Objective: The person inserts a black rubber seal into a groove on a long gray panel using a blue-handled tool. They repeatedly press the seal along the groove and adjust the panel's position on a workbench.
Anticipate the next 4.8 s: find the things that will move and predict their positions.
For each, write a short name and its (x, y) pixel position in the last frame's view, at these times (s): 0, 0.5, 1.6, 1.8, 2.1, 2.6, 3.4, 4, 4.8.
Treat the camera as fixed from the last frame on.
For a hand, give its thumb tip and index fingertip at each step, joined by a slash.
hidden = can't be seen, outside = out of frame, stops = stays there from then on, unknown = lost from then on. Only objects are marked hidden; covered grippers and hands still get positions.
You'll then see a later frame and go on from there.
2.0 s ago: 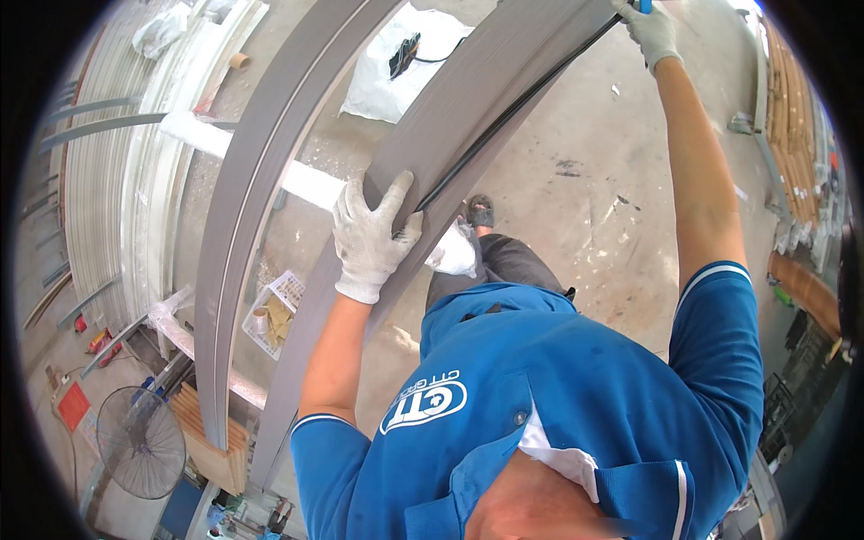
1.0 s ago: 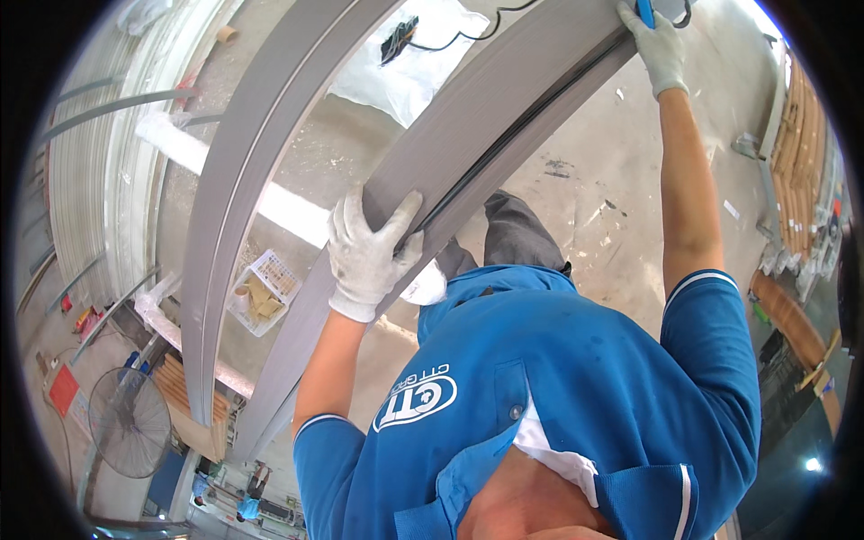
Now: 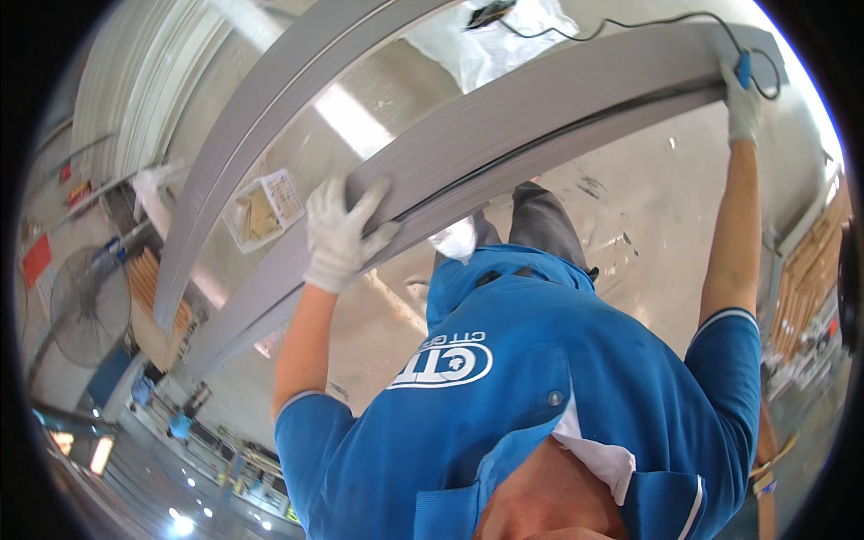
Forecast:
blue utility knife: (744, 69) (753, 69) (732, 79) (729, 82) (725, 73) (779, 102) hidden hidden (789, 91)
black rubber seal strip: (499, 159) (433, 198) (603, 109) (637, 97) (661, 81) (704, 75) (697, 74) (709, 74) (697, 73)
left hand: (394, 222)/(384, 182) (334, 266)/(300, 241) (537, 136)/(561, 98) (602, 111)/(624, 80) (644, 88)/(659, 59) (649, 82)/(662, 53) (625, 88)/(642, 54) (615, 94)/(632, 59) (613, 94)/(628, 59)
right hand: (721, 61)/(727, 79) (732, 60)/(740, 63) (717, 59)/(726, 57) (715, 60)/(721, 60) (713, 55)/(718, 64) unknown

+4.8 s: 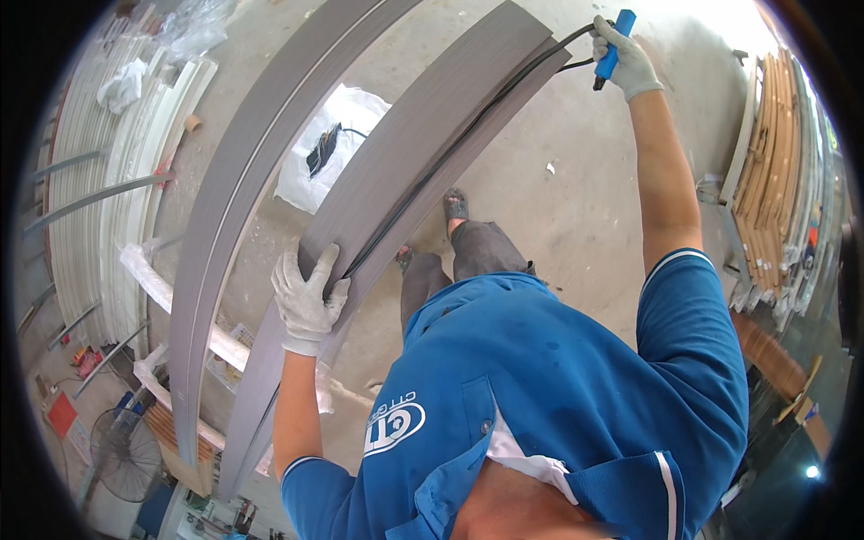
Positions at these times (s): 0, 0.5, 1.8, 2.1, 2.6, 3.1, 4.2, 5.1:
black rubber seal strip: (425, 180) (421, 189) (411, 183) (410, 192) (413, 211) (416, 196) (374, 189) (399, 154)
left hand: (342, 280)/(334, 246) (342, 279)/(331, 247) (342, 281)/(328, 250) (344, 282)/(329, 252) (349, 277)/(338, 243) (375, 240)/(372, 202) (502, 85)/(514, 40) (535, 49)/(522, 32)
right hand: (598, 20)/(591, 22) (589, 14)/(586, 21) (562, 2)/outside outside (538, 6)/outside (527, 12)/(532, 9) (509, 5)/(515, 14) outside/(537, 3)

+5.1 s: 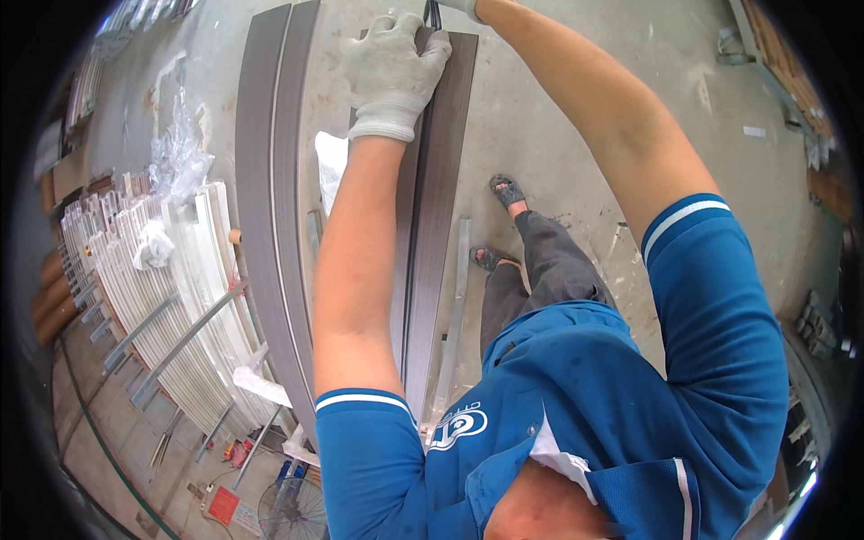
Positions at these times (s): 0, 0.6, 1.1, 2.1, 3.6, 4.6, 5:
blue utility knife: hidden (530, 68) (463, 27) (496, 69) (462, 17) (417, 396) (425, 298)
black rubber seal strip: (420, 182) (424, 311) stops
long gray grooved panel: (409, 202) (402, 212) (396, 241) (393, 261) (395, 331) (394, 420) (393, 390)
left hand: (442, 41)/(416, 30) (374, 205)/(341, 179) (357, 303)/(356, 283) (356, 294)/(352, 274) (374, 345)/(363, 316) (368, 384)/(363, 364) (369, 445)/(372, 438)
right hand: outside (510, 41)/(501, 29) (467, 33)/(468, 19) (496, 80)/(491, 45) (457, 29)/(461, 11) (422, 398)/(413, 382) (429, 313)/(426, 281)

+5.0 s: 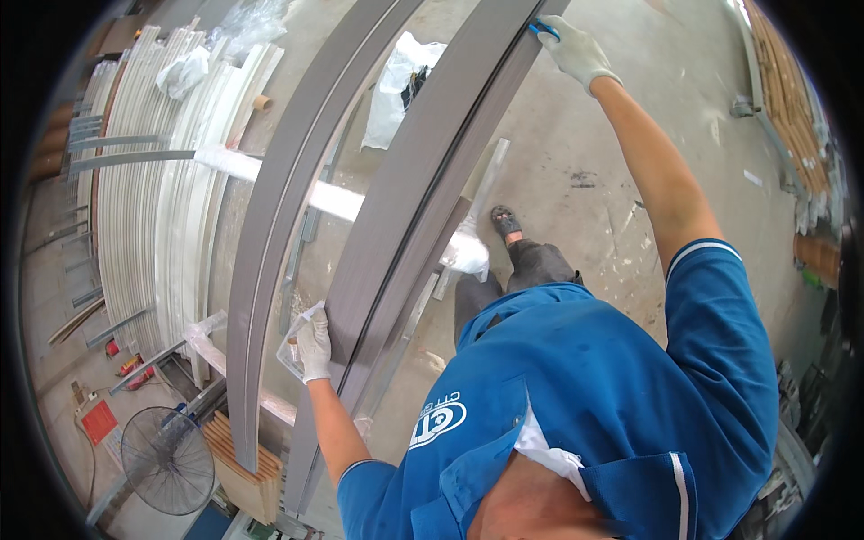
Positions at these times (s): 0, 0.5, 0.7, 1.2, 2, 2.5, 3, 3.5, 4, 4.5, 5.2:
blue utility knife: (543, 28) (471, 146) (432, 221) (472, 183) (442, 197) (478, 130) (461, 146) (466, 142) (478, 121) (455, 177) (422, 260)
long gray grooved panel: (401, 209) (379, 276) (372, 298) (369, 287) (369, 305) (382, 290) (397, 237) (399, 237) (410, 206) (417, 195) (388, 279)
left hand: (316, 307)/(320, 312) (336, 288)/(335, 300) (338, 279)/(337, 291) (316, 347)/(315, 339) (301, 381)/(309, 380) (310, 380)/(314, 388) (392, 210)/(367, 204) (390, 218)/(365, 210) (387, 223)/(364, 218) (382, 231)/(364, 231) (384, 225)/(365, 200)
right hand: (545, 34)/(546, 20) (469, 152)/(474, 129) (434, 231)/(439, 206) (469, 199)/(474, 168) (444, 208)/(449, 183) (469, 143)/(482, 121) (466, 159)/(476, 142) (467, 150)/(480, 139) (477, 135)/(492, 119) (539, 10)/(547, 12) (415, 264)/(427, 238)

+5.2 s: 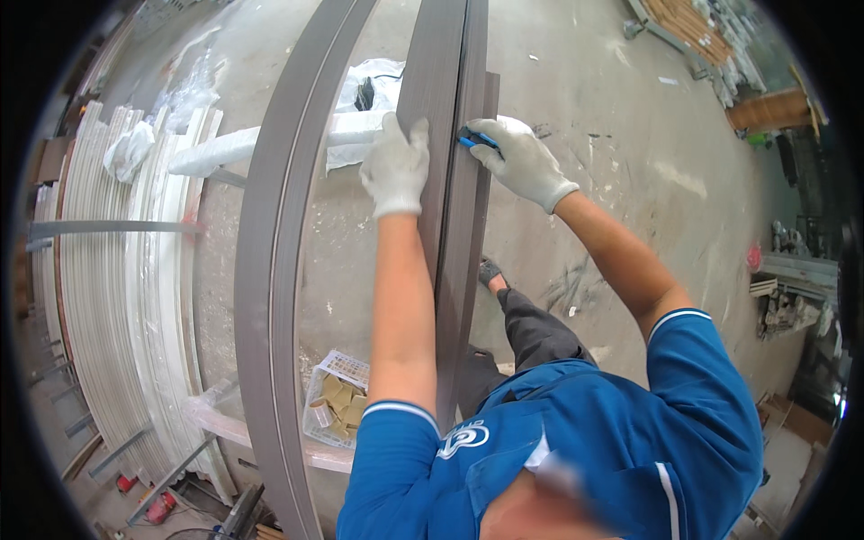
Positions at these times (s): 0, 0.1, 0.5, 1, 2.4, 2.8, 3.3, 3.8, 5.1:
blue utility knife: (477, 139) (494, 124) (496, 71) (487, 77) hidden (441, 365) (447, 302) (424, 456) (417, 522)
long gray grooved panel: (437, 196) (435, 195) (431, 147) (432, 121) (417, 331) (416, 375) (394, 413) (397, 480) (398, 522)
left hand: (425, 120)/(389, 121) (429, 144)/(386, 128) (452, 71)/(432, 51) (448, 66)/(430, 41) (388, 321)/(378, 344) (390, 296)/(378, 303) (358, 504)/(362, 503) (361, 502)/(355, 486) outside
right hand: (471, 145)/(474, 116) (478, 131)/(492, 110) (477, 68)/(490, 65) (467, 76)/(480, 76) (475, 126)/(482, 118) (450, 375)/(441, 348) (450, 314)/(446, 282) (434, 461)/(433, 452) (423, 527)/(424, 518)

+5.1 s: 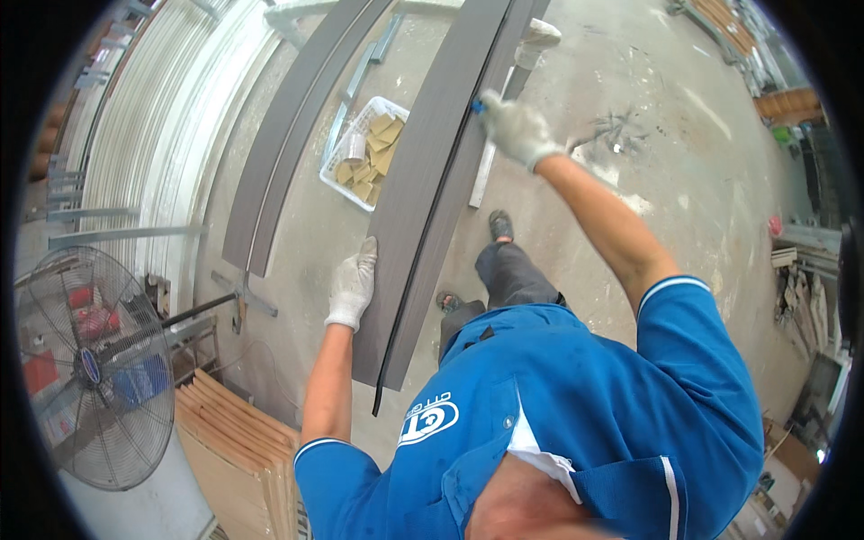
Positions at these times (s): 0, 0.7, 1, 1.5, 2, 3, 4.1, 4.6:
blue utility knife: (479, 107) (515, 18) (514, 25) (497, 69) (467, 217) (573, 86) (615, 24) (651, 7)
long gray grooved panel: (435, 159) (450, 124) (454, 133) (434, 184) (433, 162) (474, 32) stops
left hand: (373, 239)/(367, 263) (367, 263)/(367, 276) (371, 261)/(372, 275) (378, 248)/(377, 257) (424, 214)/(387, 172) (485, 37)/(467, 16) outside outside
right hand: (486, 116)/(489, 106) (515, 18)/(518, 13) (515, 25)/(519, 21) (499, 75)/(505, 71) (465, 228)/(465, 201) (570, 89)/(567, 75) (613, 24)/(612, 20) (649, 7)/(648, 3)

